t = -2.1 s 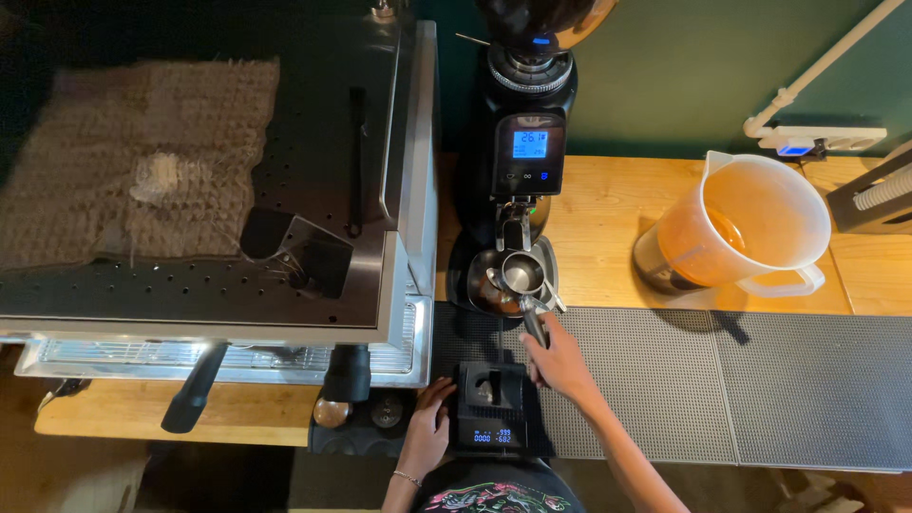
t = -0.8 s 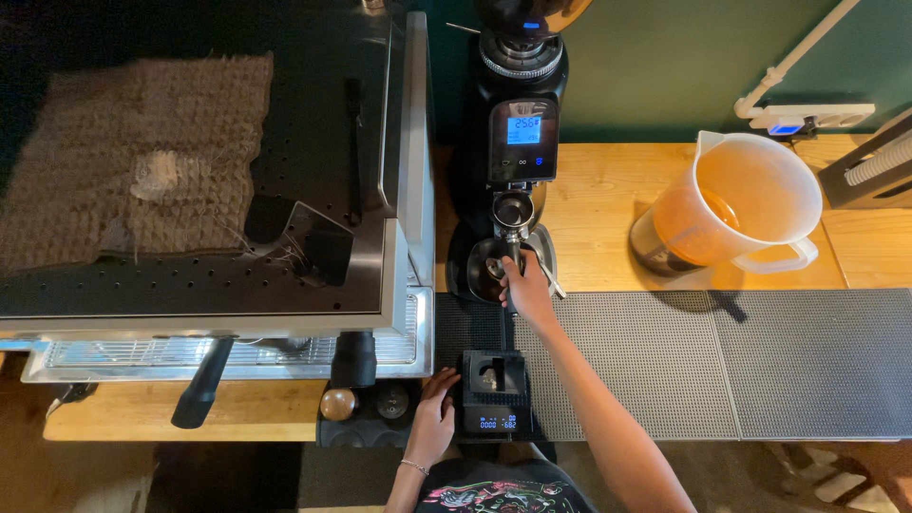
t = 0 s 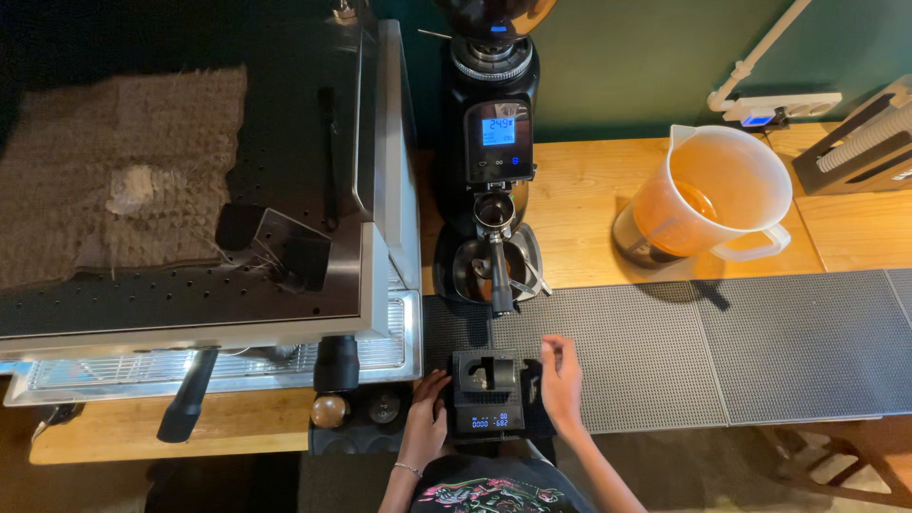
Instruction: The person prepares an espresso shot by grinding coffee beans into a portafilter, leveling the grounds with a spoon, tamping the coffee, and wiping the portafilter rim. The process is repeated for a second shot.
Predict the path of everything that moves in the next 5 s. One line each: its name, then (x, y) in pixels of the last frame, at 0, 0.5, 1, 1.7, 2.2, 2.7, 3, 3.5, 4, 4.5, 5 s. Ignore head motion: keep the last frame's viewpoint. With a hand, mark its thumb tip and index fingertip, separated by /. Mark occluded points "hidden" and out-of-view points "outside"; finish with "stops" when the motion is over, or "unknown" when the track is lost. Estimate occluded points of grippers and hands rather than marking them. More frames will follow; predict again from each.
translucent plastic measuring jug: (701, 197) (701, 197) (701, 197) (707, 195) (704, 196) (682, 189) (655, 185) (629, 184) (635, 180) (633, 191) (633, 191)
left hand: (439, 402)/(450, 379) (440, 402)/(448, 375) (500, 395)/(511, 371) (668, 171)/(657, 158) (673, 163)/(665, 151) (653, 162)/(642, 148) (625, 164)/(616, 149) (597, 167)/(586, 152) (588, 187)/(584, 165) (498, 350)/(508, 320) (435, 415)/(436, 385)
right hand: (546, 347)/(542, 342) (543, 379)/(536, 374) (604, 354)/(598, 347) (750, 244)/(755, 246) (738, 235)/(762, 228) (689, 228)/(730, 209) (666, 224)/(705, 204) (646, 222)/(684, 201) (653, 222)/(692, 210) (549, 345)/(538, 326) (527, 393)/(528, 370)

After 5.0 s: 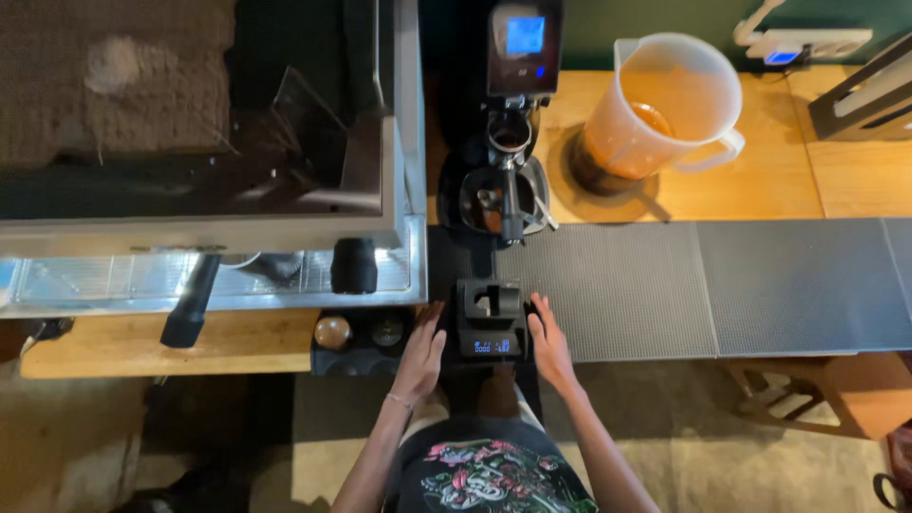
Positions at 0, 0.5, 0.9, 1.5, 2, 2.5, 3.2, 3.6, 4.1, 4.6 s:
left hand: (441, 333)/(441, 305) (446, 337)/(448, 304) (446, 335)/(448, 302) (449, 328)/(447, 294) (447, 324)/(447, 289) (439, 309)/(447, 277) stops

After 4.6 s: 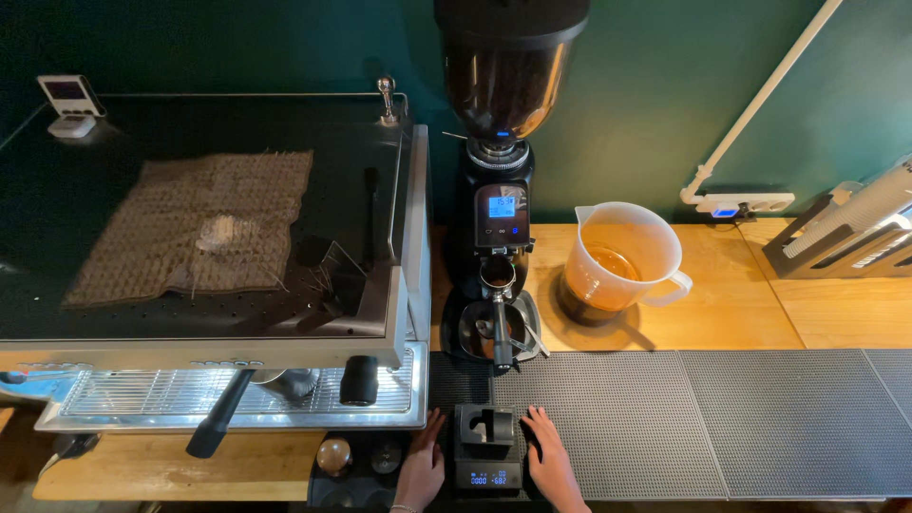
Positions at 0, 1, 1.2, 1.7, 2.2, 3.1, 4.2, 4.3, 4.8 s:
left hand: (439, 447)/(443, 413) (440, 451)/(442, 415) (444, 451)/(444, 414) (443, 452)/(444, 415) (442, 451)/(443, 415) (441, 450)/(444, 415) (442, 452)/(442, 414) (443, 453)/(442, 414) (434, 487)/(441, 449)

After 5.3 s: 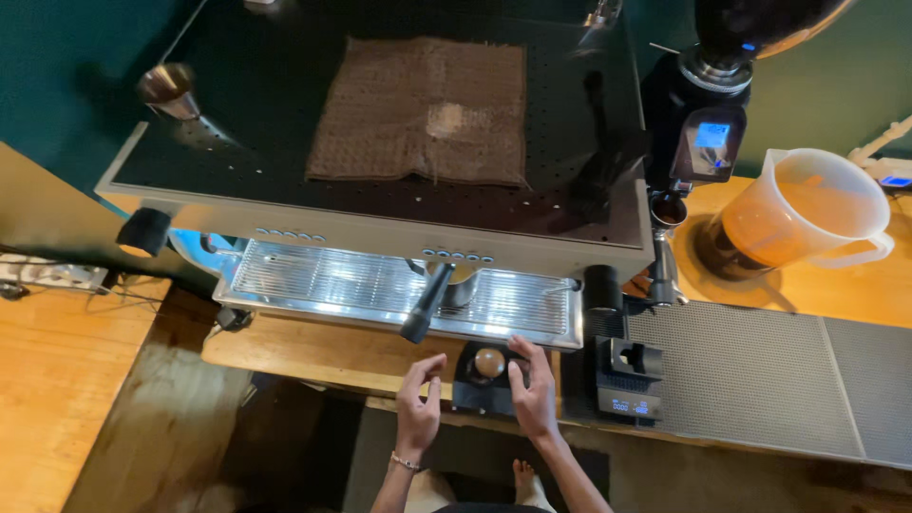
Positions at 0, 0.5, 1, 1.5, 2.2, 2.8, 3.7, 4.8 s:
small steel pitcher: (455, 285) (455, 285) (463, 290) (497, 294) (504, 290) (504, 290) hidden hidden
black-handled spouted portafilter: (432, 294) (432, 294) (432, 294) (432, 294) (432, 294) (426, 284) (186, 499) outside
left hand: (437, 379)/(444, 359) (420, 299)/(398, 259) (424, 305)/(407, 262) (458, 329)/(445, 293) (430, 332)/(426, 299) (358, 358)/(356, 334) outside outside
right hand: (513, 363)/(512, 337) (438, 308)/(488, 273) (447, 310)/(492, 274) (488, 318)/(530, 283) (471, 333)/(481, 320) (419, 264)/(421, 282) outside outside

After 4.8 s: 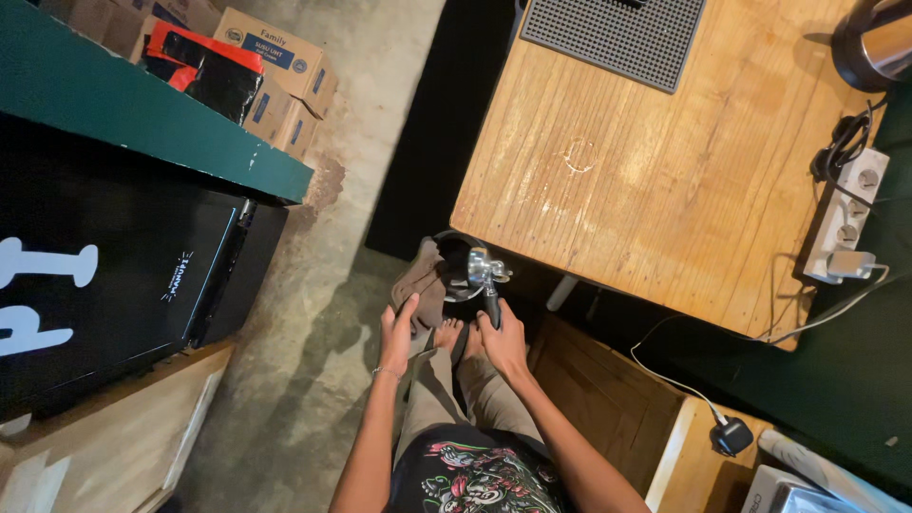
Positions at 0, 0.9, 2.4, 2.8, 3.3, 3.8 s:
black-handled spouted portafilter: (487, 288) (469, 284) (465, 308) (501, 307) (479, 312) (468, 292)
yellow and brown cloth: (420, 285) (421, 273) (444, 332) (420, 314) (450, 303) (438, 302)
left hand: (421, 289)/(405, 291) (433, 308)/(420, 295) (442, 271)/(447, 276) (418, 259)/(420, 272) (445, 309)/(451, 297) (431, 267)/(439, 262)
right hand: (484, 315)/(486, 323) (472, 313)/(480, 307) (456, 345)/(458, 350) (489, 336)/(488, 333) (470, 338)/(469, 334) (467, 325)/(468, 325)

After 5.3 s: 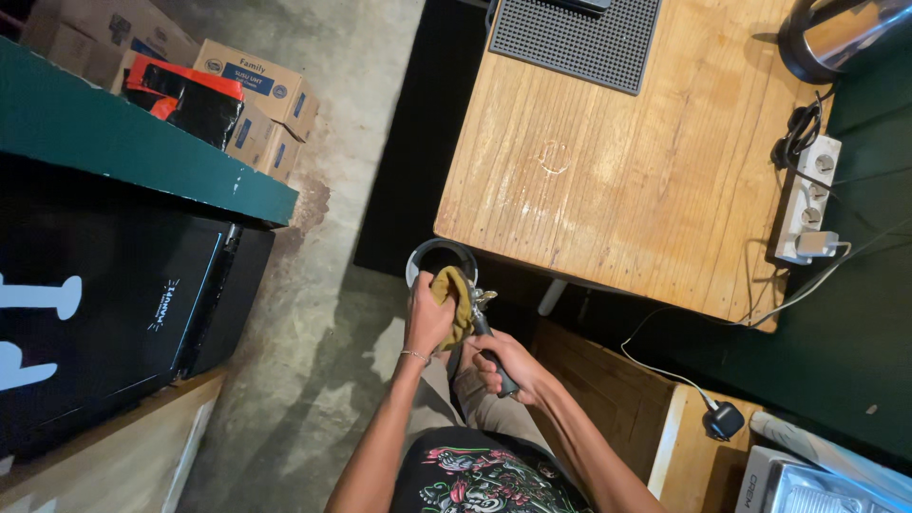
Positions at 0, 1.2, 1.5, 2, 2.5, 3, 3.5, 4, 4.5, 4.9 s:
black-handled spouted portafilter: (480, 319) (482, 301) (476, 310) (467, 316) (545, 377) outside outside outside stops
yellow and brown cloth: (452, 302) (444, 322) (442, 291) (437, 293) (432, 291) (432, 291) hidden hidden hidden hidden
left hand: (448, 295)/(439, 289) (439, 294)/(445, 301) (436, 284)/(437, 272) (431, 284)/(440, 268) (543, 328)/(555, 293) (644, 472)/(666, 443) outside outside outside outside
right hand: (468, 341)/(467, 342) (467, 331)/(473, 341) (473, 339)/(491, 336) (465, 343)/(474, 341) (540, 393)/(544, 401) outside outside outside outside outside

